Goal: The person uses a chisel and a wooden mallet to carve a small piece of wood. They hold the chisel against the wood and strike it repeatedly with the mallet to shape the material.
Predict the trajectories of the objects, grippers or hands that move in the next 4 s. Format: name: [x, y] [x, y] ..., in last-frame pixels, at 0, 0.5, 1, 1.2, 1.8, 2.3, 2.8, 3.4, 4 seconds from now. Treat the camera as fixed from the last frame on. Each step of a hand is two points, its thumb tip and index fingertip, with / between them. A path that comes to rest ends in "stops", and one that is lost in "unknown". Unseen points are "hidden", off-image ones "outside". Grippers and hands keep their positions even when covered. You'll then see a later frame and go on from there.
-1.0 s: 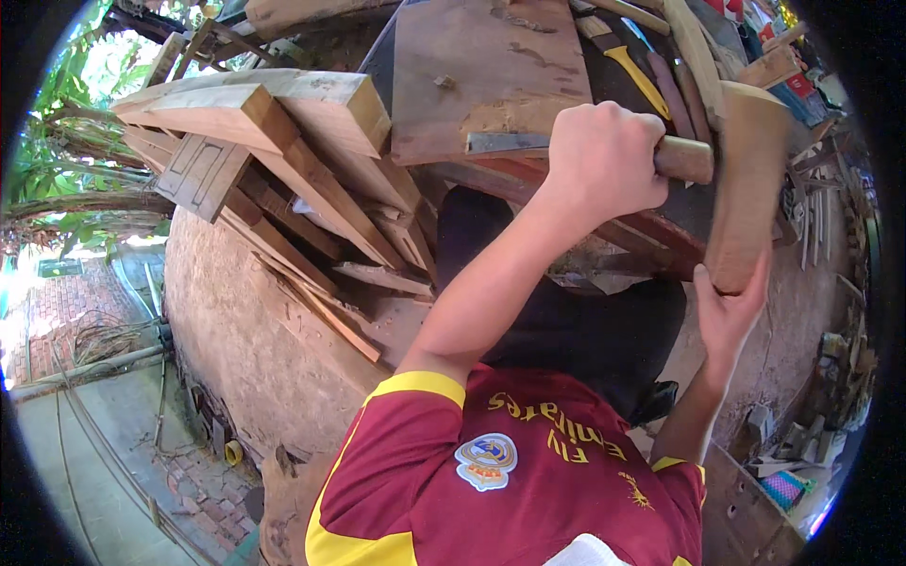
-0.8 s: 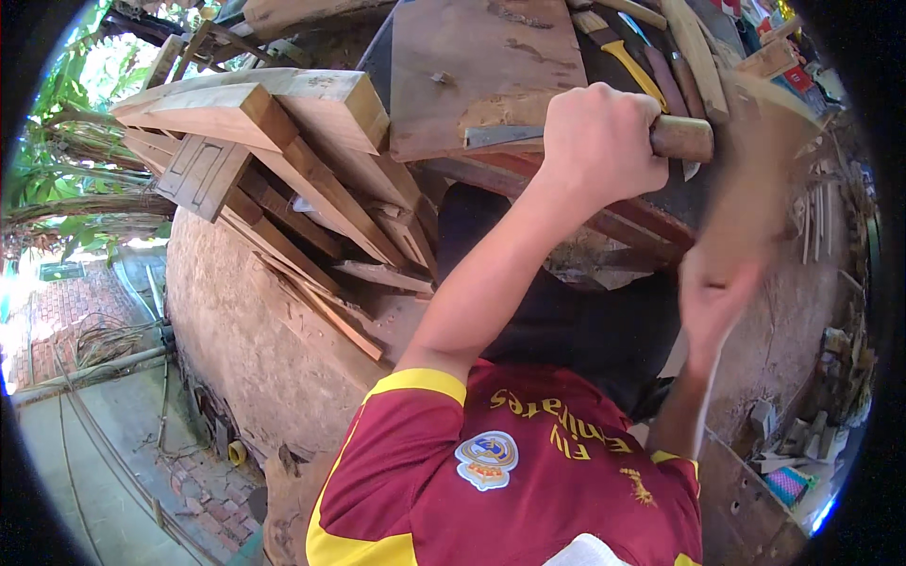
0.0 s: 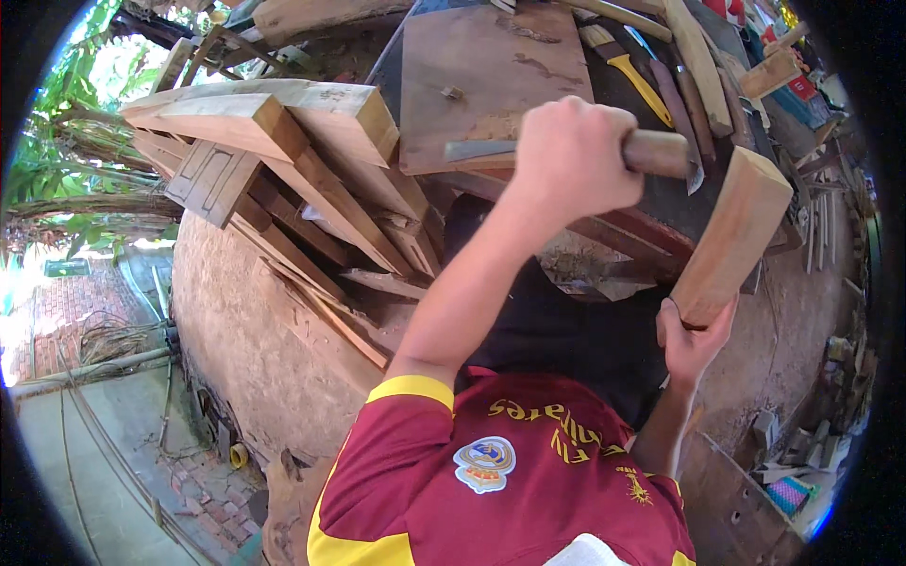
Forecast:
chisel with wooden handle: [510, 147] [521, 147] [531, 148] [529, 148] [529, 146] [536, 142] [508, 140] [544, 145] [529, 141]
wooden block mallet: [732, 236] [808, 287] [807, 298] [812, 305] [751, 171] [796, 268] [775, 277] [781, 282] [767, 166]
left hand: [624, 160]/[617, 144] [638, 154]/[631, 140] [653, 162]/[646, 145] [651, 160]/[644, 145] [650, 159]/[640, 143] [648, 166]/[639, 149] [616, 156]/[611, 141] [656, 175]/[650, 160] [645, 154]/[642, 137]
right hand: [673, 301]/[724, 273] [757, 300]/[806, 296] [767, 297]/[820, 296] [778, 297]/[825, 297] [716, 255]/[772, 230] [749, 267]/[790, 264] [734, 254]/[786, 266] [721, 294]/[773, 296] [732, 246]/[782, 223]

